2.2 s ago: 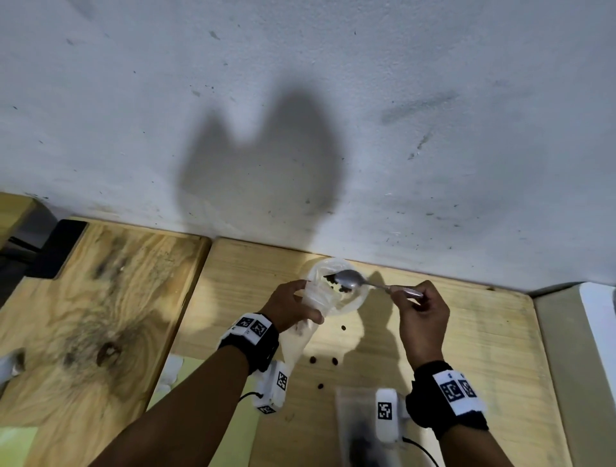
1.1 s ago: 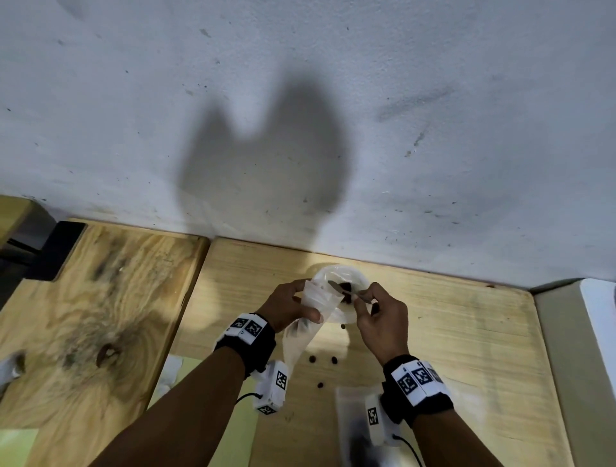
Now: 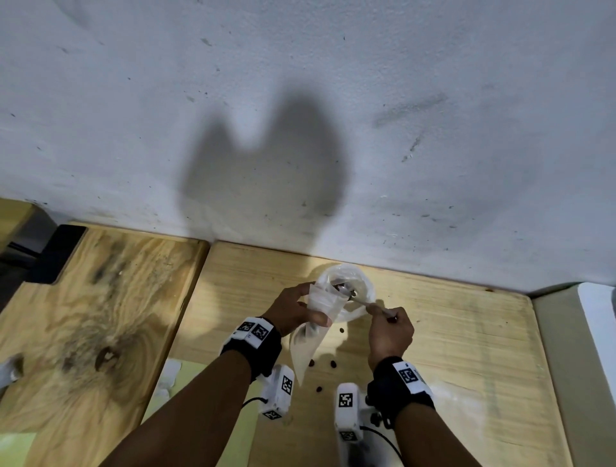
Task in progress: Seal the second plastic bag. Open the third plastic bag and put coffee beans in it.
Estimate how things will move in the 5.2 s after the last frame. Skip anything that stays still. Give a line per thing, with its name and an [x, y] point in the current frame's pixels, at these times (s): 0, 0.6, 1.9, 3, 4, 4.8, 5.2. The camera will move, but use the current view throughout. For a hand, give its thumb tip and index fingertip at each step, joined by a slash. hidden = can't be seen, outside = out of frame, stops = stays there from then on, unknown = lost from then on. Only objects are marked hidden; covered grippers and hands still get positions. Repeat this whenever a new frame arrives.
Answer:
metal spoon: [366, 302] [386, 291] hidden hidden [354, 309] stops
clear zip bag: [312, 329] [305, 335] [301, 347] [309, 339] [361, 460] [367, 462] [367, 462]
left hand: [328, 325]/[329, 294] [328, 331]/[317, 283] [328, 338]/[319, 279] [292, 283]/[300, 294] [343, 447]/[345, 437] [452, 434]/[440, 414] [457, 432]/[449, 416]
right hand: [371, 305]/[381, 320] [407, 297]/[413, 305] [356, 313]/[335, 303] [338, 287]/[347, 303] outside/[380, 440] [449, 448]/[483, 430] [454, 451]/[480, 422]

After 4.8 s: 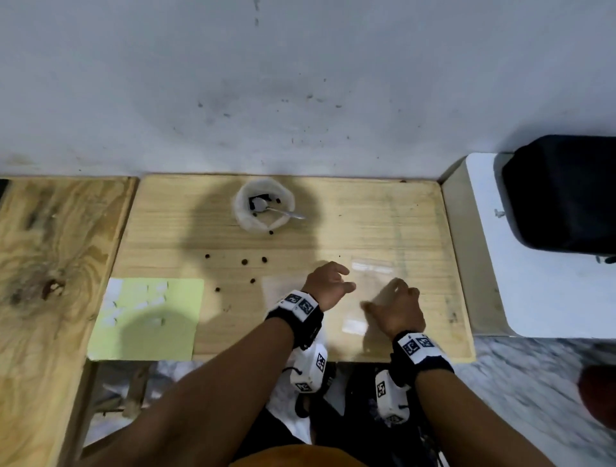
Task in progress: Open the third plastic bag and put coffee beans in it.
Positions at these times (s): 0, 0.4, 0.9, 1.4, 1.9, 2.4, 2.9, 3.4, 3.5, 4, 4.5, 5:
clear zip bag: [367, 292] [370, 293] [371, 286] [298, 246] [224, 222] [215, 214] [228, 213] [225, 214] [225, 217] [209, 224] [208, 236] [225, 221]
left hand: [357, 285]/[350, 276] [366, 288]/[361, 278] [351, 278]/[358, 270] [284, 226]/[299, 219] [222, 213]/[220, 204] [218, 205]/[224, 219] [225, 213]/[205, 230] [251, 255]/[227, 178] [247, 259]/[232, 182] [235, 255]/[229, 191] [222, 261]/[225, 213] [242, 232]/[237, 200]
right hand: [361, 303]/[392, 287] [368, 305]/[391, 283] [381, 283]/[400, 267] [337, 219]/[347, 193] [268, 220]/[262, 222] [228, 215]/[235, 219] [258, 206]/[261, 209] [254, 212]/[244, 208] [253, 218]/[241, 213] [229, 220]/[230, 222] [248, 238]/[222, 235] [289, 212]/[303, 205]

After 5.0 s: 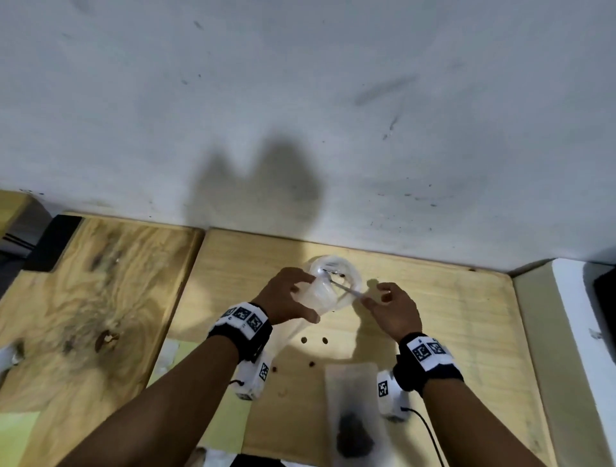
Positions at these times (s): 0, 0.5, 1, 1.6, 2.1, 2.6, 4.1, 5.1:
metal spoon: [348, 290] [362, 268] [356, 270] [362, 269] [367, 282] [366, 284] [381, 276] [363, 290]
clear zip bag: [306, 310] [312, 302] [306, 299] [307, 295] [314, 299] [310, 305] [307, 300] [317, 323]
left hand: [317, 319]/[313, 281] [333, 292]/[322, 270] [326, 292]/[319, 268] [323, 282]/[322, 266] [332, 291]/[329, 271] [330, 300]/[322, 273] [326, 293]/[322, 270] [331, 330]/[331, 292]
right hand: [362, 298]/[374, 288] [366, 272]/[373, 275] [361, 272]/[370, 277] [366, 271]/[373, 278] [376, 282]/[381, 290] [368, 290]/[377, 299] [397, 276]/[405, 282] [366, 292]/[376, 300]

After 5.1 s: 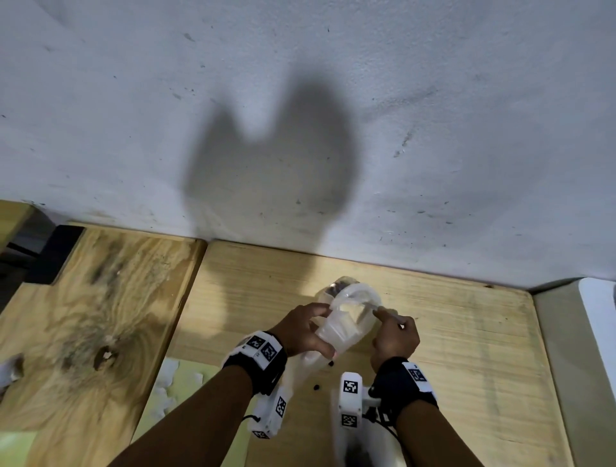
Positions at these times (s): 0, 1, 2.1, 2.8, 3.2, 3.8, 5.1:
metal spoon: [372, 308] [395, 300] [370, 300] [360, 296] [347, 300] [369, 299] [355, 310]
clear zip bag: [322, 347] [311, 331] [310, 321] [297, 316] [298, 316] [311, 326] [317, 342]
rolled-down plastic bag of coffee beans: [349, 303] [341, 292] stops
left hand: [337, 357]/[337, 312] [333, 333]/[321, 291] [324, 316]/[327, 296] [314, 310]/[316, 295] [312, 311]/[315, 296] [326, 321]/[328, 292] [323, 355]/[325, 311]
right hand: [374, 311]/[385, 321] [415, 306]/[427, 317] [374, 308]/[377, 315] [362, 300]/[366, 307] [351, 306]/[360, 315] [372, 303]/[380, 314] [356, 326]/[365, 325]

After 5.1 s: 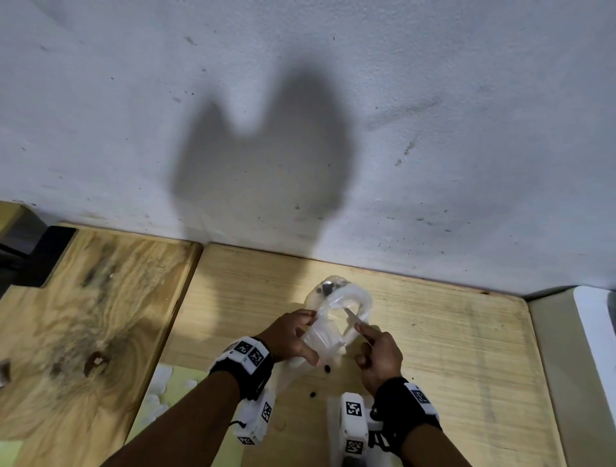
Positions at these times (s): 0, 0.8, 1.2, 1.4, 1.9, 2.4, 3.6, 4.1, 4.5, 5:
metal spoon: [352, 317] [366, 301] [354, 307] [352, 317] [345, 315] [343, 316] [373, 306] [386, 297] [348, 300] hidden
clear zip bag: [314, 349] [307, 332] [309, 334] [312, 338] [319, 352] [316, 346] [304, 342] [299, 347] [287, 355] [298, 339]
rolled-down plastic bag of coffee beans: [340, 303] [341, 292] [337, 293] [338, 292] [336, 298] [333, 295] [329, 288] stops
left hand: [320, 362]/[322, 317] [320, 329]/[325, 314] [322, 335]/[325, 313] [327, 340]/[329, 305] [332, 363]/[333, 322] [329, 357]/[331, 319] [327, 347]/[311, 300] [323, 351]/[305, 303] [310, 358]/[298, 309] [322, 345]/[307, 297]
right hand: [353, 333]/[362, 331] [374, 309]/[382, 324] [364, 320]/[379, 333] [357, 328]/[373, 342] [352, 328]/[374, 343] [355, 334]/[376, 342] [395, 306]/[420, 316] [412, 293]/[420, 302] [361, 314]/[364, 317] [356, 308]/[347, 292]

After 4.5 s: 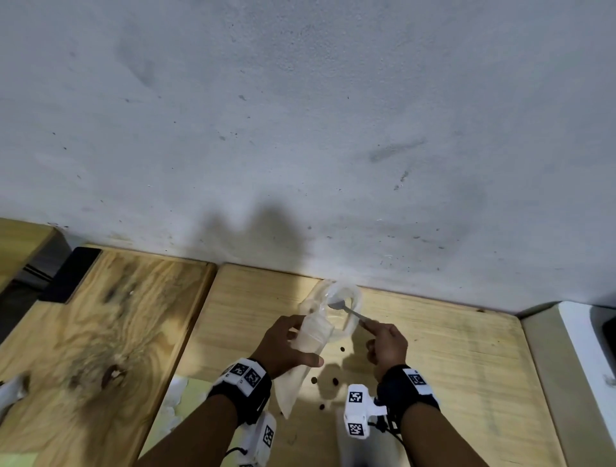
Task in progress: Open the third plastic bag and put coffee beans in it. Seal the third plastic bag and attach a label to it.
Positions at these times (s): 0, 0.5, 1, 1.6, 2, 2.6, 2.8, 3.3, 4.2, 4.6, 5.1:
metal spoon: [354, 313] hidden hidden hidden hidden [348, 329] stops
clear zip bag: [301, 360] [311, 345] [334, 331] [336, 324] [335, 330] [263, 361] [217, 383] [164, 380] [153, 371] [228, 370] [346, 404]
small white label: hidden hidden hidden hidden hidden hidden hidden hidden [199, 385] [229, 349] [349, 375]
left hand: [323, 362]/[310, 319] [334, 350]/[318, 307] [322, 294]/[316, 300] [316, 283]/[325, 294] [316, 288]/[317, 305] [248, 350]/[255, 336] [205, 374]/[213, 357] [153, 380]/[158, 360] [139, 369]/[144, 354] [214, 358]/[222, 338] [345, 370]/[348, 361]
right hand: [366, 327]/[370, 330] [363, 317]/[355, 302] [349, 299]/[359, 280] [354, 284]/[364, 291] [361, 292]/[370, 294] [281, 362]/[277, 340] [236, 388]/[232, 366] [219, 391]/[219, 378] [207, 387]/[207, 391] [233, 350]/[239, 354] [356, 375]/[385, 375]

